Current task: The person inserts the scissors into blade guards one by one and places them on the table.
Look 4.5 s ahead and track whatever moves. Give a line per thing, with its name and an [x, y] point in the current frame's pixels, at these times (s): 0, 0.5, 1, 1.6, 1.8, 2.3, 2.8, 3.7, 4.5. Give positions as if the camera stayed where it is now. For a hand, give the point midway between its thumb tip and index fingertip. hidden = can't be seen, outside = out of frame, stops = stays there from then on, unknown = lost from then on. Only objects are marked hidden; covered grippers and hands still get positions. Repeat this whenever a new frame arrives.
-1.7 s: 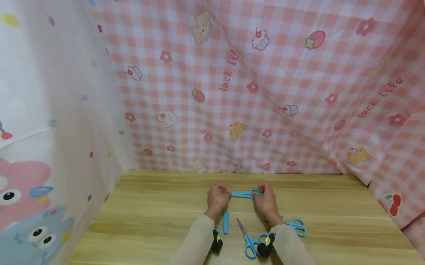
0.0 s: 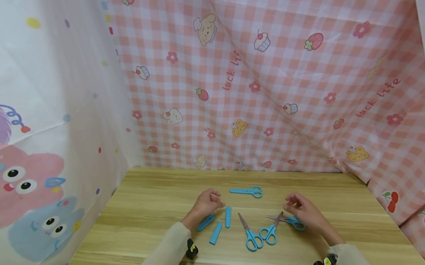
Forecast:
left hand: [221, 197] [223, 201] [226, 205] [226, 205] [225, 205] [225, 208] stops
right hand: [280, 200] [285, 206] [286, 211] [287, 212] [287, 212] [289, 215] [290, 216] [290, 214] [293, 208]

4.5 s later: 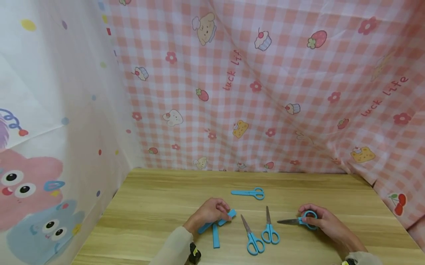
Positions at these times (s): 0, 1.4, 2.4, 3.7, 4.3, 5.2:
blue-handled scissors: [301, 221] [295, 205] [289, 205] [277, 204] [272, 206] [269, 205]
blue blade guard: [227, 217] [224, 208] [223, 206] [226, 206] [229, 206] [231, 205]
left hand: [229, 211] [224, 200] [224, 199] [227, 198] [230, 200] [232, 198]
right hand: [296, 211] [291, 198] [285, 198] [274, 198] [269, 200] [266, 199]

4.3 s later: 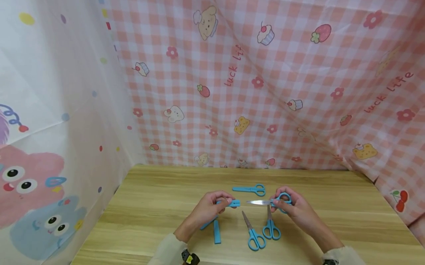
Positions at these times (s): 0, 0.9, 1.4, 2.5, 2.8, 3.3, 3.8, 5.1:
blue-handled scissors: [274, 202] [270, 201] [271, 202] [269, 203] [268, 202] [266, 201] [265, 202] [263, 202]
blue blade guard: [230, 203] [232, 202] [233, 202] [235, 202] [236, 202] [238, 201] stops
left hand: [231, 197] [234, 195] [235, 195] [237, 195] [237, 195] [239, 194] stops
right hand: [270, 196] [267, 196] [268, 195] [265, 195] [263, 195] [261, 194] [260, 195] [257, 194]

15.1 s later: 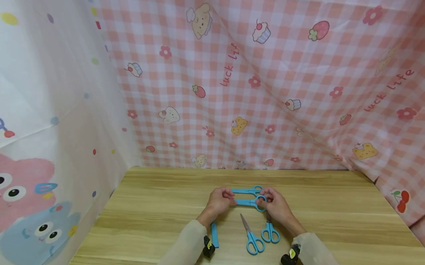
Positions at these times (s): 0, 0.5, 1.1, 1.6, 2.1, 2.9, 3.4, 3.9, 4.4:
left hand: [233, 197] [234, 198] [233, 198] [233, 198] [232, 197] [218, 198] [211, 203] [208, 210] [208, 214]
right hand: [256, 195] [257, 196] [257, 195] [257, 195] [259, 194] [265, 207] [251, 221] [246, 227] [247, 230]

